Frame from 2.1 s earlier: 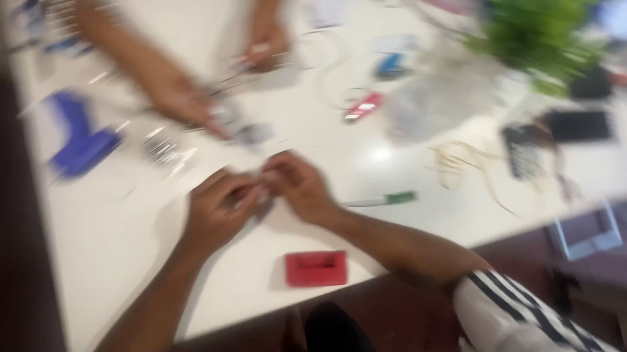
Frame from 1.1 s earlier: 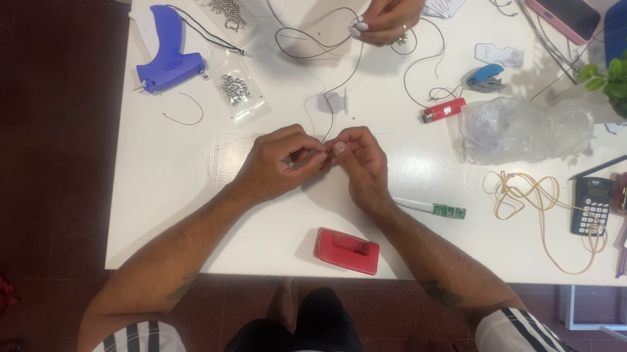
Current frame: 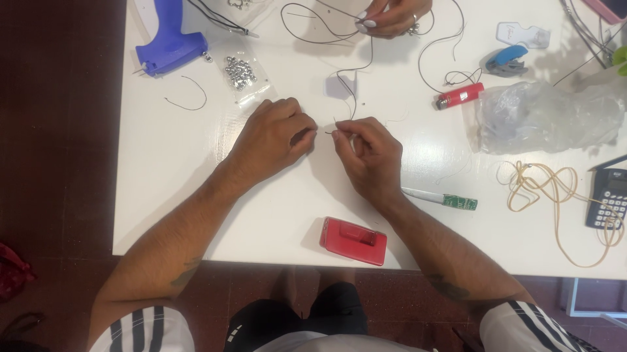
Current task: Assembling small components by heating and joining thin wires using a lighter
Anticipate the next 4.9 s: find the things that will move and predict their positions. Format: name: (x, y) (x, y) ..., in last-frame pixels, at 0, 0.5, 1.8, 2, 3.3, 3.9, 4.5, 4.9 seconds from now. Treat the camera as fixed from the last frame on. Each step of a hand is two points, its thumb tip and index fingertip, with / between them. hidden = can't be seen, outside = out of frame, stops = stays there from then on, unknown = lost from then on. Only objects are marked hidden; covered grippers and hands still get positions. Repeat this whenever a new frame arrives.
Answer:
thin black cord: (351, 69) (349, 70) (336, 68) (329, 66) (344, 67) stops
right hand: (337, 134)/(338, 127) (342, 133)/(347, 120) (344, 130)/(351, 119) (344, 130)/(351, 118) (343, 131)/(350, 120) (343, 131)/(349, 121) (343, 132)/(349, 120) (342, 130)/(351, 110)

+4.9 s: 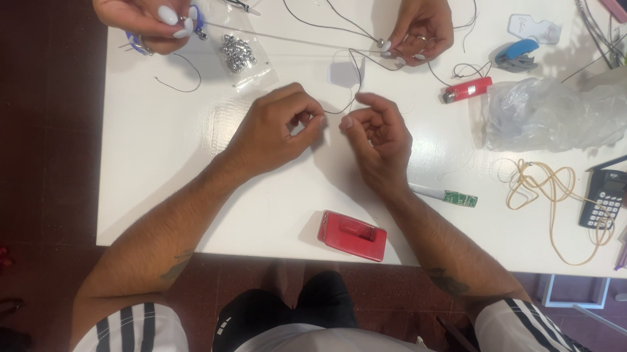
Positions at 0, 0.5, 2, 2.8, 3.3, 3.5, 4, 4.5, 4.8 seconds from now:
thin black cord: (356, 52) (356, 55) (370, 65) (378, 68) (372, 67) (371, 70) stops
left hand: (320, 120)/(316, 122) (322, 111)/(323, 111) (326, 121)/(324, 120) (345, 47)/(349, 45) (289, 10)/(296, 8) (279, 7)/(287, 4) (285, 8)/(296, 4) (357, 49)/(355, 59) (357, 49)/(356, 59)
right hand: (346, 121)/(357, 100) (356, 115)/(354, 103) (361, 115)/(354, 111) (368, 118)/(368, 119) stops

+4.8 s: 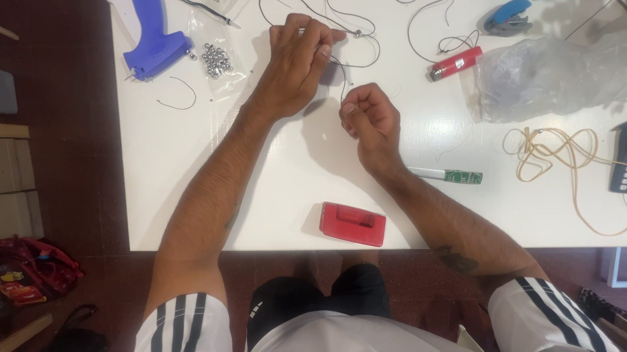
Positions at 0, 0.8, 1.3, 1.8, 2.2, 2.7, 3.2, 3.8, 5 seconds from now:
thin black cord: (347, 65) (343, 62) (337, 68) (337, 67) (338, 67) (336, 69) stops
left hand: (325, 46)/(328, 55) (330, 109)/(329, 112) (324, 106)/(321, 108) (310, 100)/(312, 101) (312, 100)/(311, 104) (308, 95)/(304, 99) (285, 73)/(284, 67) (298, 89)/(304, 69) (248, 74)/(242, 86)
right hand: (349, 108)/(347, 110) (355, 97)/(351, 92) (353, 100)/(348, 94) (349, 100)/(348, 100) (350, 100)/(348, 100) (365, 94)/(362, 98) (360, 102)/(361, 99) (357, 103)/(355, 104) (329, 117)/(328, 118)

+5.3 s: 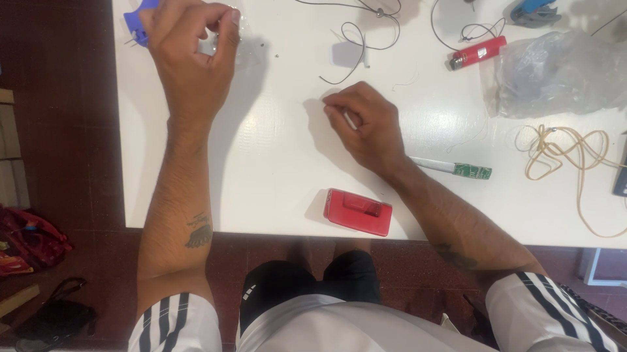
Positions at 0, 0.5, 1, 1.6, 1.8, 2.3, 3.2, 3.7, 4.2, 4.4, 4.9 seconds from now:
red tape dispenser: (359, 212) (359, 212) (359, 212) (359, 212) (359, 212) (355, 202) (346, 188) stops
left hand: (230, 8)/(230, 24) (247, 22)/(246, 40) (317, 98)/(305, 92) (324, 121)/(318, 121) (326, 97)/(317, 101) (322, 245)/(306, 188) (281, 162)/(257, 150) (261, 150)/(255, 163) (264, 150)/(261, 163) stops
right hand: (331, 107)/(328, 104) (321, 116)/(322, 112) (348, 99)/(350, 97) (342, 115)/(345, 112) (345, 121)/(348, 119) (422, 249)/(429, 243) (445, 173)/(460, 150) (402, 91)/(405, 100) (496, 144)/(494, 143) (484, 146)/(490, 122) (525, 140)/(517, 129)

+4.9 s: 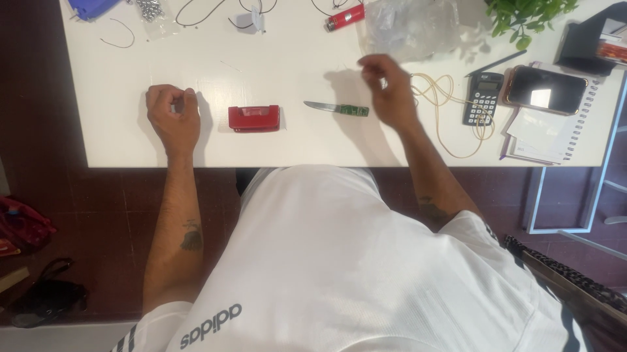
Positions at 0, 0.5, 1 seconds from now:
crumpled clear plastic bag: (413, 28) (413, 28) (396, 33)
right hand: (367, 72)/(360, 64) (501, 33)/(503, 34) (428, 46)/(433, 32)

